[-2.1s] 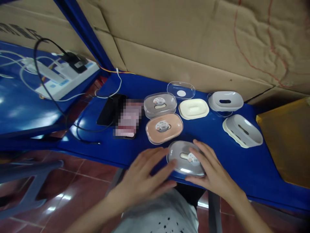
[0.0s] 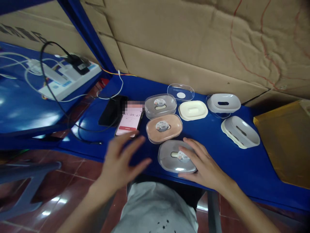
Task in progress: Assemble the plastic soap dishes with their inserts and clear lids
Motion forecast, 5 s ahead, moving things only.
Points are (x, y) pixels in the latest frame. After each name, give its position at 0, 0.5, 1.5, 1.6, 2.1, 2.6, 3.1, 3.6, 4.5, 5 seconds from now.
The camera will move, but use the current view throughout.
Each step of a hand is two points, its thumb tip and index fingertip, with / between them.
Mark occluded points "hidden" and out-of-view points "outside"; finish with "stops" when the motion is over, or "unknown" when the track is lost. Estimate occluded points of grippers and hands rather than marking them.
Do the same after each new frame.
clear lid with sticker: (177, 156) (172, 154) (168, 133) stops
grey slotted soap dish insert: (177, 157) (171, 156) (168, 135) stops
grey slotted soap dish insert: (242, 131) (242, 131) (245, 143) (241, 143) (236, 143) (227, 133) (240, 128) (237, 128) (250, 129) (230, 136)
cream soap dish base: (232, 137) (232, 137) (236, 147) (232, 147) (228, 147) (220, 137) (217, 137) (217, 137) (217, 137) (225, 144)
cream soap dish base: (193, 110) (193, 110) (193, 110) (193, 110) (205, 149) (207, 156) (210, 161) (214, 154) (201, 152) (197, 120)
left hand: (147, 153)/(145, 137) (165, 166)/(172, 154) (184, 167)/(197, 162) (191, 158)/(203, 149) (197, 161)/(202, 157) (197, 170)/(201, 167) (199, 175)/(200, 173) (204, 170)/(208, 167) (198, 163)/(201, 163) (198, 139)/(207, 132)
right hand: (179, 173)/(177, 147) (184, 163)/(181, 135) (239, 157)/(239, 147) (237, 157)/(236, 149) (230, 152)/(236, 133) (223, 144)/(223, 132) (233, 138)/(236, 129) (235, 137)/(233, 129) (248, 134)/(246, 129) (225, 151)/(221, 141)

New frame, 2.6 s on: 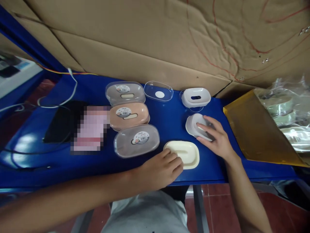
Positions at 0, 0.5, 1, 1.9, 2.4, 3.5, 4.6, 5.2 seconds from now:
clear lid with sticker: (158, 91) (158, 91) (158, 91) (158, 91) (158, 91) (211, 141) (185, 153) (185, 154)
grey slotted soap dish insert: (200, 127) (211, 121) (209, 121) (220, 120) (205, 130) (184, 162) (184, 156) (184, 156)
cream soap dish base: (194, 132) (191, 133) (191, 133) (191, 133) (198, 139) (184, 163) hidden hidden
cream soap dish base: (182, 155) (185, 159) (187, 152) (177, 151) (171, 119) stops
left hand: (176, 169)/(179, 165) (178, 174)/(179, 171) (181, 169)/(184, 165) (176, 162)/(179, 162) (174, 138)/(182, 129) (178, 176)/(176, 163) (173, 167)/(182, 144) (174, 166)/(182, 145)
right hand: (198, 138)/(197, 126) (206, 131)/(208, 122) (208, 129)/(205, 123) (219, 125)/(217, 120) (200, 144)/(196, 135) (227, 128)/(220, 125) (189, 171)/(182, 160) (186, 172)/(183, 162)

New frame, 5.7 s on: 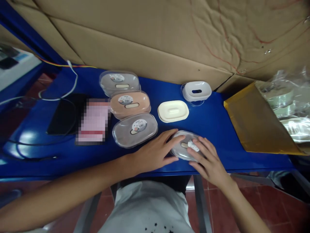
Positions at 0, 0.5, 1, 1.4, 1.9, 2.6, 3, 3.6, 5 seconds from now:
clear lid with sticker: (187, 145) (223, 117) (223, 117) (223, 117) (223, 117) (223, 117) (223, 117) (223, 117) (209, 103)
grey slotted soap dish insert: (187, 147) (222, 119) (222, 119) (222, 119) (222, 119) (222, 119) (222, 119) (222, 119) (207, 105)
clear lid with sticker: (194, 101) (194, 101) (194, 101) (194, 101) (194, 101) (192, 107) (193, 131) (181, 136) (187, 88)
grey slotted soap dish insert: (197, 91) (197, 91) (195, 100) (211, 136) (197, 137) (179, 142) (182, 140) (181, 140) (187, 91)
cream soap dish base: (173, 111) (176, 124) (173, 130) (176, 125) (176, 137) hidden hidden hidden hidden
clear lid with sticker: (130, 103) (130, 103) (130, 103) (130, 103) (130, 103) (130, 103) (130, 103) (130, 103) (137, 100)
peach slotted soap dish insert: (131, 106) (131, 106) (131, 106) (131, 106) (131, 106) (131, 106) (131, 106) (131, 106) (137, 104)
left hand: (176, 157)/(184, 138) (179, 144)/(182, 131) (169, 141)/(174, 141) (170, 137)/(178, 134) (181, 155)/(187, 152) (168, 151)/(182, 136) (175, 151)/(189, 130) (173, 150)/(185, 131) (145, 111)/(148, 92)
right hand: (194, 159)/(191, 148) (195, 111)/(194, 104) (197, 107)/(192, 101) (211, 151)/(209, 141) (197, 152)/(193, 141) (195, 123)/(191, 119) (211, 132)/(205, 123) (186, 152)/(181, 139) (203, 115)/(204, 99)

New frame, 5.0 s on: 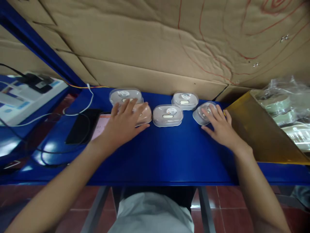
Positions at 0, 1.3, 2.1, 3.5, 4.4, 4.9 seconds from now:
grey slotted soap dish insert: (168, 117) (168, 117) (168, 117) (168, 117) (168, 117) (174, 135)
clear lid with sticker: (206, 112) hidden hidden (219, 113) stops
grey slotted soap dish insert: (205, 115) (206, 127) (206, 127) (211, 127) (211, 118) (211, 118)
clear lid with sticker: (185, 100) (185, 100) (195, 94) (195, 94) hidden hidden
grey slotted soap dish insert: (185, 102) (185, 102) (187, 106) (201, 97) stops
clear lid with sticker: (139, 113) (163, 104) stops
peach slotted soap dish insert: (140, 116) (140, 131) (140, 131) (143, 130) (148, 121) (162, 97)
clear lid with sticker: (126, 96) (135, 88) (122, 95) stops
grey slotted soap dish insert: (126, 100) (126, 100) (143, 102) stops
left hand: (147, 122)/(149, 105) (138, 91)/(134, 82) (145, 106)/(147, 105) (148, 142)/(147, 133) (158, 124)/(155, 123) (168, 109)/(171, 105)
right hand: (202, 124)/(202, 109) (190, 98)/(186, 97) (191, 103)/(187, 99) (208, 128)/(206, 122) (182, 147)/(179, 132) (185, 147)/(180, 135)

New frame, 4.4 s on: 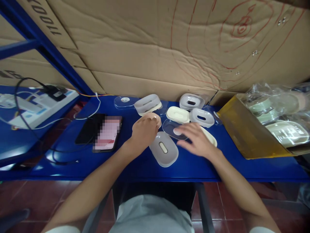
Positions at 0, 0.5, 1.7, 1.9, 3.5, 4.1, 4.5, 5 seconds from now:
grey slotted soap dish insert: (164, 149) (171, 134) (190, 110) (189, 106) (191, 112) stops
cream soap dish base: hidden (171, 141) (179, 127) (178, 127) (178, 118) stops
peach slotted soap dish insert: (148, 123) (160, 102) (160, 99) stops
cream soap dish base: hidden (148, 126) (148, 126) (148, 126) (150, 123) (145, 123) (147, 123) (155, 145)
left hand: (156, 125)/(154, 124) (165, 111)/(167, 108) (167, 128)/(173, 128) (168, 128)/(172, 128) (158, 116)/(158, 118) (151, 113)/(151, 115) (153, 129)/(153, 121) (159, 162)/(166, 144)
right hand: (178, 143)/(174, 131) (179, 143)/(175, 133) (198, 116)/(199, 112) (192, 122)/(192, 112) (201, 125)/(196, 118) unknown

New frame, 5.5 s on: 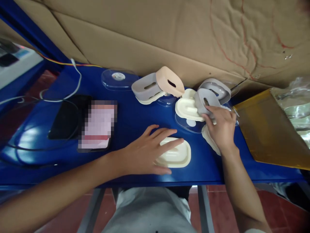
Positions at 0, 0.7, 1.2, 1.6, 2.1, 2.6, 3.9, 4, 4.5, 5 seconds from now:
clear lid with sticker: (189, 124) (189, 124) (190, 123) (192, 124) (181, 127) (186, 123) (172, 138) (172, 138) (171, 140) (152, 113)
grey slotted soap dish insert: (207, 102) (174, 153) (176, 154) (177, 153) (176, 158) (168, 144) (172, 140) (171, 140) (171, 141) (151, 115)
cream soap dish base: (172, 153) (172, 169) hidden hidden hidden hidden hidden hidden hidden hidden
left hand: (168, 170)/(182, 141) (161, 168)/(173, 151) (164, 166)/(172, 152) (166, 165)/(174, 153) (169, 173)/(176, 160) (163, 154)/(171, 136) (166, 154)/(169, 125) (165, 154)/(168, 126) (165, 157)/(170, 126) (151, 132)/(161, 110)
right hand: (205, 116)/(206, 107) (195, 169)/(184, 167) (197, 135)/(192, 130) (212, 116)/(204, 112) (186, 138)/(188, 117) (192, 137)/(193, 118) (180, 154)/(170, 152) (180, 155)/(170, 153) (175, 157)/(165, 146) (193, 130)/(189, 120)

